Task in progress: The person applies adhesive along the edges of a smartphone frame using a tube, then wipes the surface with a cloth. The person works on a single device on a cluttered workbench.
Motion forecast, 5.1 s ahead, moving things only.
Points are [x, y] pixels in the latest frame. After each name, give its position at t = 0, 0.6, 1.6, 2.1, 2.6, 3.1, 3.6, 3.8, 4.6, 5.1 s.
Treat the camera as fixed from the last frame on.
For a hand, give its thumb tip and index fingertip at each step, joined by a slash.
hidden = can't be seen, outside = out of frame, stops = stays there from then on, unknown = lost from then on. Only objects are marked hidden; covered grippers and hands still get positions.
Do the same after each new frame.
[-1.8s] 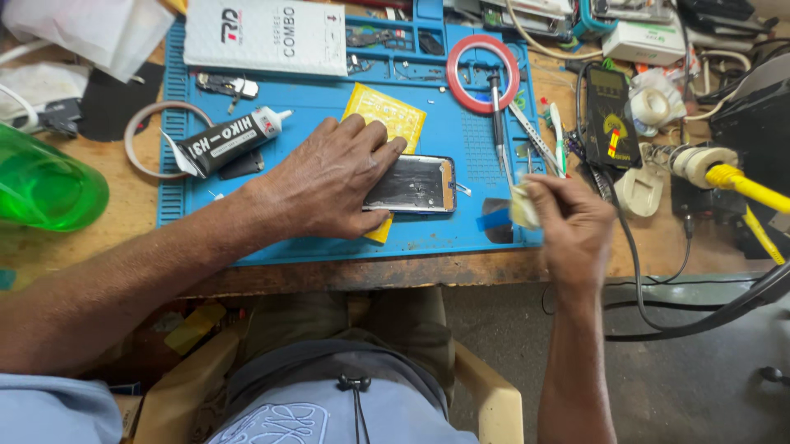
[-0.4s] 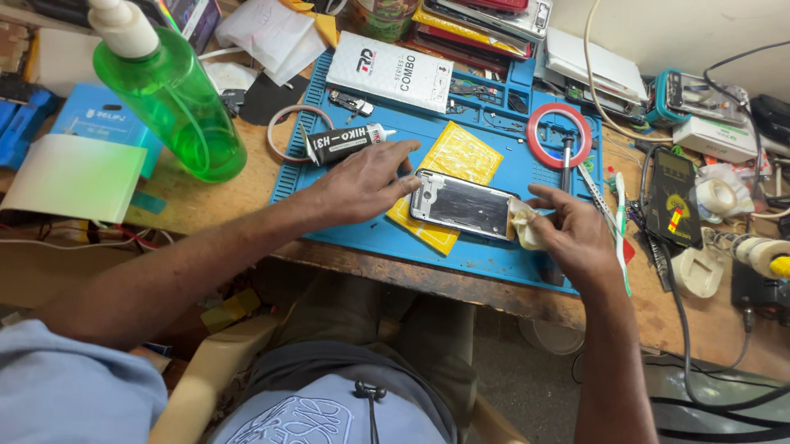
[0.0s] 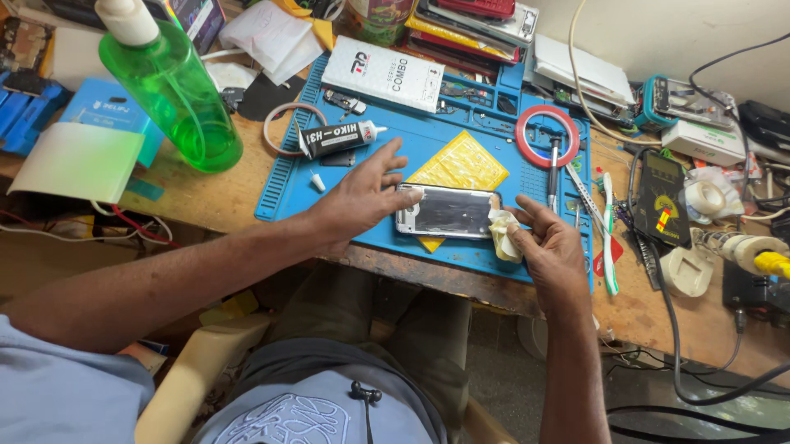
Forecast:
smartphone frame: [448, 212] [446, 206] [480, 186] [478, 182] [468, 193] [468, 195] [468, 193] [471, 193] [472, 194] [471, 200]
small pale yellow cloth: [504, 234] [501, 244] [515, 163] [485, 154] [479, 158] [478, 161] [537, 174] [503, 170] [492, 156] [484, 159]
left hand: [415, 191]/[395, 142] [408, 202]/[379, 159] [470, 155]/[480, 132] [467, 152]/[477, 132] [473, 137]/[476, 139] [472, 139]/[474, 142] [471, 136]/[471, 141] [464, 143]/[472, 139] [469, 146]/[478, 140] [471, 150]/[479, 144]
right hand: [510, 229]/[516, 199] [509, 236]/[513, 205] [517, 164]/[528, 144] [487, 145]/[493, 140] [480, 151]/[485, 146] [479, 153]/[483, 150] [535, 170]/[536, 161] [506, 167]/[509, 154] [501, 147]/[505, 134] [481, 154]/[486, 150]

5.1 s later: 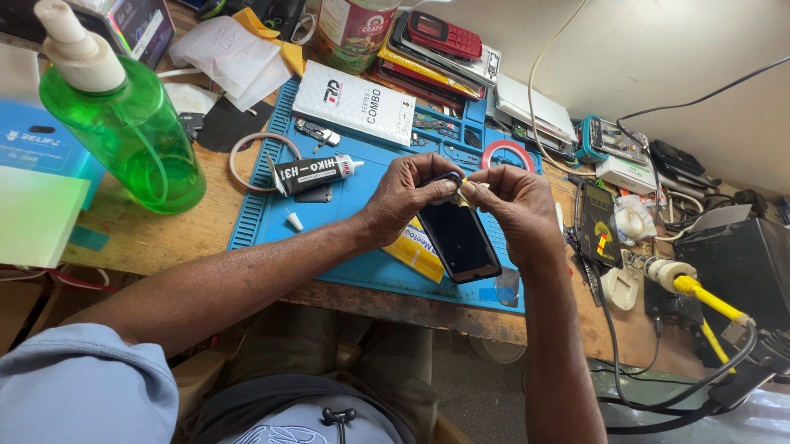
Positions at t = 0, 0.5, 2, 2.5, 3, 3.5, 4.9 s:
smartphone frame: [457, 232] [453, 229] [440, 238] [440, 239] [445, 238] [447, 239] [462, 219]
small pale yellow cloth: [468, 192] [502, 241] [489, 244] [480, 236] [481, 236] [495, 275] [508, 265]
left hand: [454, 184]/[461, 179] [447, 185]/[453, 177] [444, 204]/[442, 206] [446, 205]/[443, 205] [453, 205]/[452, 203] [466, 232]/[458, 214] [499, 180]/[482, 169]
right hand: [466, 189]/[468, 183] [510, 234]/[508, 225] [479, 233]/[481, 230] [470, 224]/[472, 221] [483, 221]/[482, 217] [497, 264]/[499, 247] [518, 194]/[512, 191]

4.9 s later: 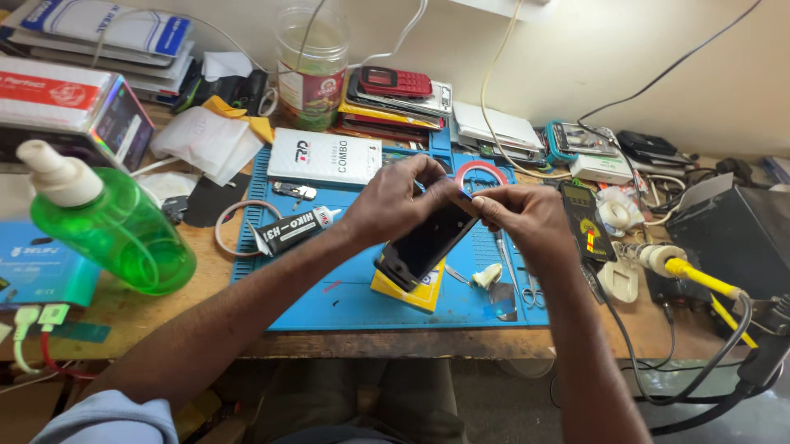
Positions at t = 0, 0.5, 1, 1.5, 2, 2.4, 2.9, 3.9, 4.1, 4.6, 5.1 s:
smartphone frame: [427, 239] [424, 250] [424, 254] [421, 258] [418, 262] [418, 263] [417, 264] [414, 261] [414, 262] [417, 255] [419, 252]
left hand: [452, 196]/[438, 187] [418, 186]/[413, 198] [416, 193]/[411, 204] [415, 195]/[410, 206] [415, 199]/[409, 207] [415, 200]/[410, 207] [414, 200]/[410, 208] [411, 196]/[409, 214] [411, 200]/[411, 214] [408, 192]/[411, 205] [406, 188]/[412, 203]
right hand: [477, 204]/[474, 201] [445, 194]/[442, 200] [434, 200]/[435, 207] [430, 202]/[431, 207] [430, 203]/[430, 210] [429, 205]/[430, 210] [428, 206]/[432, 208] [425, 205]/[428, 209] [425, 206]/[428, 210] [431, 198]/[432, 207] [431, 200]/[433, 208]

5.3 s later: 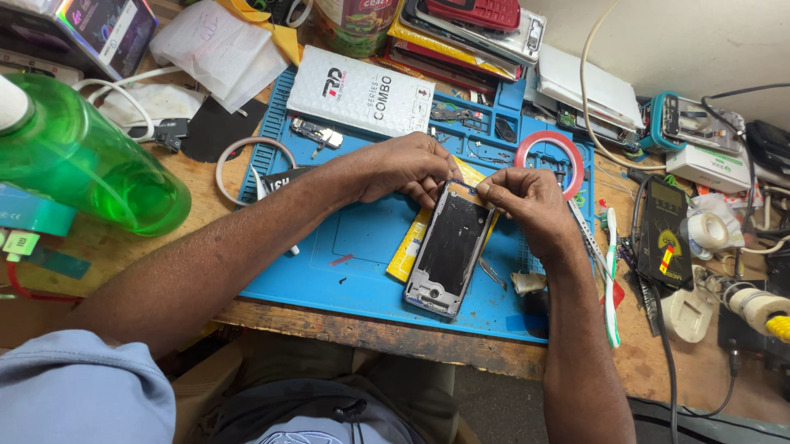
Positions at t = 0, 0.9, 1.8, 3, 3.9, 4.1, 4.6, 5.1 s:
smartphone frame: [451, 249] [436, 246] [433, 247] [425, 241] stops
small pale yellow cloth: [528, 282] [521, 278] [488, 259] [500, 278] [487, 275] [476, 275] [479, 275] [455, 284]
left hand: [450, 176]/[457, 187] [462, 182]/[451, 191] [448, 180]/[448, 180] [411, 250]/[447, 240] [410, 270]/[444, 265] stops
right hand: [479, 191]/[480, 199] [513, 273]/[523, 254] [496, 253]/[496, 241] [502, 278]/[508, 269] [473, 287]/[479, 276] [462, 291]/[467, 280] [463, 292]/[468, 279] [448, 288]/[452, 285]

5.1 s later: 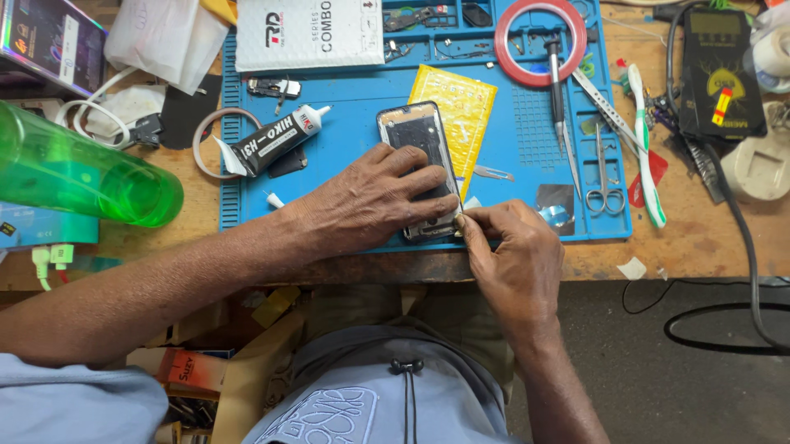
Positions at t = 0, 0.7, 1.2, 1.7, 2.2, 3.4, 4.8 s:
smartphone frame: [421, 171] [420, 167] [420, 170] [419, 173] [416, 164] [435, 176] [435, 181]
small pale yellow cloth: [467, 213] [461, 200] [459, 188] [458, 184] [458, 185] [465, 203] [462, 179]
left hand: [416, 216]/[453, 201] [419, 219]/[446, 193] [418, 223]/[440, 201] [416, 225]/[436, 208] [422, 214]/[434, 180] [439, 196]/[436, 103] [436, 202]/[435, 111]
right hand: [464, 220]/[469, 216] [464, 194]/[470, 202] [461, 185]/[469, 194] [462, 181]/[467, 190] [462, 179]/[469, 182] [469, 195]/[475, 193] [463, 172]/[471, 180]

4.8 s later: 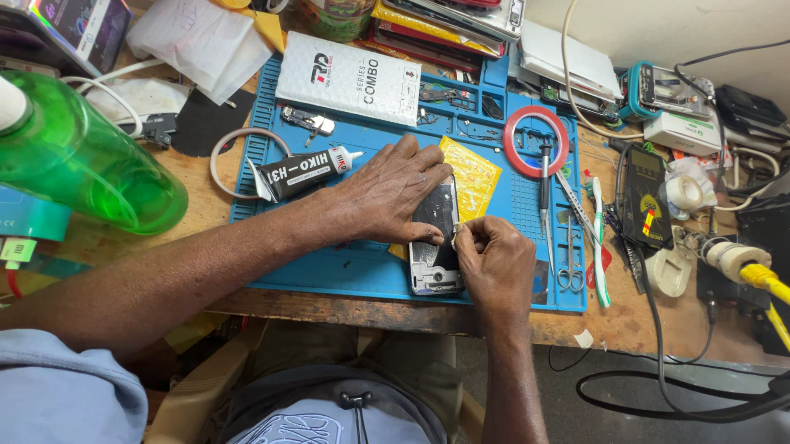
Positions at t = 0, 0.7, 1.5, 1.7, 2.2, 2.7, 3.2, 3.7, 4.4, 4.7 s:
small pale yellow cloth: [459, 233] [468, 225] [458, 202] [454, 188] [454, 177] [463, 199] [464, 234] [470, 271] [466, 251] [467, 271]
right hand: [462, 227]/[465, 235] [483, 198]/[481, 202] [461, 199]/[463, 202] [460, 188]/[461, 191] [458, 172]/[464, 174] [462, 199]/[472, 204] [464, 232]/[472, 238] [468, 268]/[474, 277] [464, 221]/[470, 226] [469, 255]/[475, 262]

